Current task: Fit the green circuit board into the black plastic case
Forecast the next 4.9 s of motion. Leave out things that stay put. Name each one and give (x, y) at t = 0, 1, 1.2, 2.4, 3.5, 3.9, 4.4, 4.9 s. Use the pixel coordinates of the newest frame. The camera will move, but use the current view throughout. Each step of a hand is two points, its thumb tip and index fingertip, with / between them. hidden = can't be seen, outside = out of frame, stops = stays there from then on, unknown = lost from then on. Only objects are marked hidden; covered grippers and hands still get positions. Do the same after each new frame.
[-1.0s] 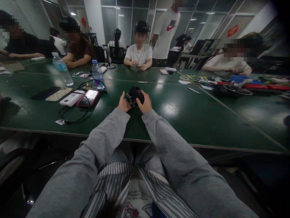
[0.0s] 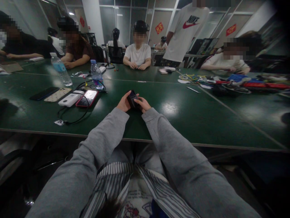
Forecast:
black plastic case: (134, 101) (137, 98) (138, 97) (133, 101) (147, 89) (152, 93) (151, 96) (151, 96)
left hand: (131, 91)/(137, 92) (134, 92)/(137, 95) (138, 99)/(137, 95) (124, 89)/(136, 93) (123, 91)/(132, 93) stops
right hand: (133, 98)/(137, 98) (137, 96)/(143, 97) (139, 95)/(145, 97) (132, 100)/(136, 99) (145, 94)/(152, 83) (151, 98)/(156, 90) (150, 98)/(155, 93) (150, 99)/(155, 94)

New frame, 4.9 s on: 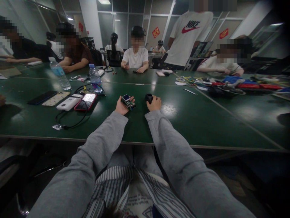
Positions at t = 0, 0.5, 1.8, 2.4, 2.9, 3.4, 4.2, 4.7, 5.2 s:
black plastic case: (149, 99) (150, 95) (128, 101) (128, 100) (128, 102) (130, 103) (132, 103) stops
left hand: (122, 96)/(130, 96) (122, 96)/(129, 96) (119, 95)/(129, 96) (117, 94)/(129, 94) (122, 93)/(130, 94) (124, 94)/(133, 95) (126, 94)/(135, 95) (130, 94)/(135, 96) (131, 95)/(136, 97)
right hand: (148, 102)/(153, 96) (150, 99)/(153, 93) (128, 105)/(129, 96) (129, 104)/(129, 95) (130, 102)/(129, 97) (130, 103)/(134, 100) (132, 102)/(138, 102) stops

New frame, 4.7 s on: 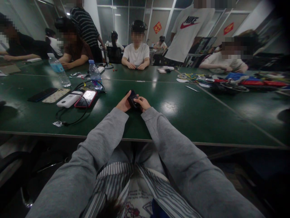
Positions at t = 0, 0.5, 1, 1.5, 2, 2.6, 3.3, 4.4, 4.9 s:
black plastic case: (134, 100) (134, 101) (133, 100) (132, 100) (131, 98) (148, 91) (150, 95) (150, 95) (134, 94)
left hand: (130, 91)/(136, 92) (132, 92)/(136, 94) (131, 92)/(136, 93) (129, 91)/(134, 93) (124, 89)/(134, 93) (121, 90)/(132, 93) stops
right hand: (133, 99)/(139, 99) (133, 99)/(138, 100) (133, 99)/(137, 99) (133, 98)/(135, 95) (129, 102)/(134, 92) (148, 96)/(153, 87) (149, 98)/(153, 93) (149, 99)/(153, 93) (133, 99)/(137, 90)

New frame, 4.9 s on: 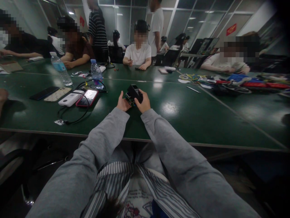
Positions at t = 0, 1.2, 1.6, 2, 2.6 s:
black plastic case: (135, 94) (134, 100) stops
left hand: (123, 90)/(134, 93) (132, 92)/(137, 92) (133, 92)/(138, 92) (133, 92)/(138, 92) (134, 94)/(138, 92)
right hand: (134, 99)/(138, 90) (133, 99)/(138, 97) (134, 99)/(140, 98) stops

